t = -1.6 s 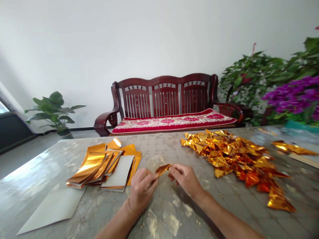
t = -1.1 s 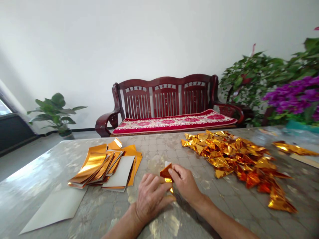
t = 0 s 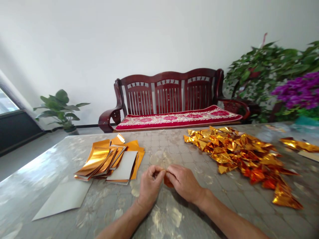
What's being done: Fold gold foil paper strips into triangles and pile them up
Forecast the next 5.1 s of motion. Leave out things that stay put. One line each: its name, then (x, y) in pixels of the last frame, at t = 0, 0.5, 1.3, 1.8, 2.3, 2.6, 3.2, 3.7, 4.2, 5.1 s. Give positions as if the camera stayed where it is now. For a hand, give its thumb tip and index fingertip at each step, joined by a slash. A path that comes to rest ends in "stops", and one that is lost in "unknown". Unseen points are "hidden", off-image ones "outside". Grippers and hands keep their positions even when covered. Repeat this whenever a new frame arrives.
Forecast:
folded gold foil piece: (167, 180) (163, 168) (164, 166) (168, 171) (167, 173) (165, 173) (166, 172) (168, 173) (167, 169) (166, 169)
left hand: (164, 171)/(163, 174) (156, 162)/(154, 166) (158, 164)/(154, 167) (159, 173)/(160, 174) (158, 174)/(161, 175) (159, 174)/(160, 176) (160, 173)/(162, 176) (161, 175)/(168, 176) (162, 169)/(164, 175) (163, 166)/(162, 165)
right hand: (166, 172)/(168, 179) (179, 155)/(172, 161) (173, 165)/(171, 163) (176, 169)/(174, 169) (178, 171)/(171, 172) (176, 170)/(169, 173) (176, 171)/(169, 174) (174, 173)/(169, 176) (171, 168)/(171, 175) (169, 167)/(169, 164)

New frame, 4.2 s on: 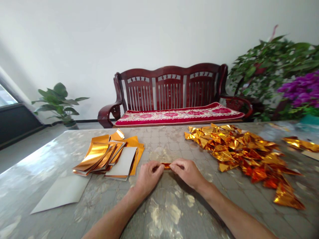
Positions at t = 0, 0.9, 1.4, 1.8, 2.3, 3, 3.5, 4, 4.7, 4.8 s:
folded gold foil piece: (166, 166) (166, 166) (167, 167) (167, 167) (167, 166) (167, 166) (166, 163) (165, 162) (164, 159) (164, 159)
left hand: (162, 166)/(163, 172) (163, 163)/(161, 162) (165, 162)/(157, 162) (165, 162)/(157, 163) (164, 162)/(157, 161) (164, 160)/(157, 161) (156, 155)/(158, 156) (161, 162)/(158, 158) (161, 162)/(158, 160) (161, 162)/(159, 160)
right hand: (171, 165)/(171, 172) (169, 164)/(169, 161) (169, 163)/(167, 160) (168, 163)/(168, 161) (170, 161)/(173, 157) (170, 161)/(171, 158) (177, 153)/(173, 156) (171, 162)/(171, 159) stops

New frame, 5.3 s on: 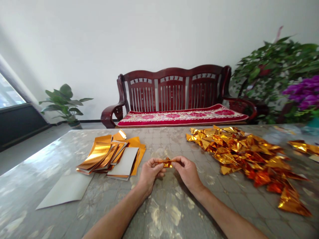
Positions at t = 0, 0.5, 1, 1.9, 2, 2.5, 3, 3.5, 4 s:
left hand: (167, 164)/(162, 162) (165, 160)/(161, 163) (167, 162)/(164, 165) (168, 164)/(165, 168) (168, 165)/(165, 169) (168, 167)/(166, 172) (166, 163)/(164, 165) (166, 164)/(165, 164) (161, 162)/(160, 159)
right hand: (173, 162)/(172, 162) (170, 161)/(171, 164) (171, 162)/(172, 164) (169, 164)/(170, 167) (169, 165)/(170, 168) (170, 167)/(170, 171) (172, 164)/(171, 166) (172, 164)/(171, 167) (181, 163)/(172, 159)

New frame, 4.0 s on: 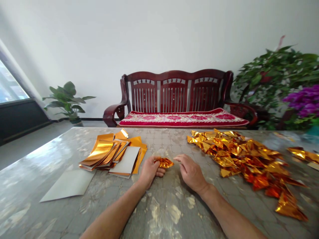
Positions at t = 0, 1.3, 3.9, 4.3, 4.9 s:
folded gold foil piece: (165, 163) (193, 145) hidden hidden hidden
gold foil sheet with white back: (99, 151) (99, 151) (103, 150) (103, 152) (105, 147)
left hand: (162, 162)/(162, 159) (161, 161)/(160, 159) (105, 157)/(102, 159) (100, 156)/(98, 160) (101, 150)/(100, 155)
right hand: (182, 164)/(173, 160) (203, 151)/(198, 151) (183, 167)/(177, 170) stops

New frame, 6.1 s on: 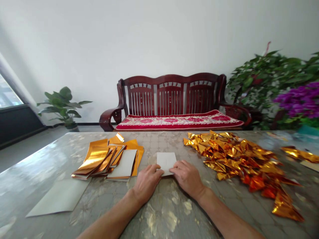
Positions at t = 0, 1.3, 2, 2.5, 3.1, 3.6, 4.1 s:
gold foil sheet with white back: (166, 163) (165, 165) (165, 165) (166, 165) (166, 165) (163, 168) (160, 172)
left hand: (159, 175)/(163, 174) (159, 171)/(154, 176) (159, 172)/(155, 175) (161, 172)/(163, 169) (159, 182)/(163, 181) (171, 189)/(174, 186) (163, 176)/(170, 174)
right hand: (173, 170)/(170, 173) (175, 169)/(176, 174) (176, 171)/(176, 174) (176, 171)/(173, 167) (178, 175)/(175, 180) (181, 167)/(176, 166) (172, 173)/(169, 167)

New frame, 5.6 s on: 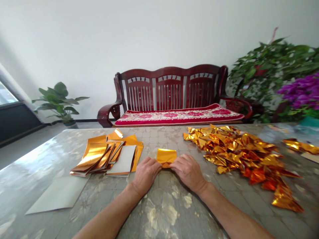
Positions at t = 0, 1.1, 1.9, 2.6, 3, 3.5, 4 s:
left hand: (162, 167)/(160, 170) (159, 166)/(156, 173) (157, 165)/(153, 171) (157, 164)/(152, 170) (157, 166)/(152, 169) (158, 167)/(160, 165) (161, 177)/(166, 174)

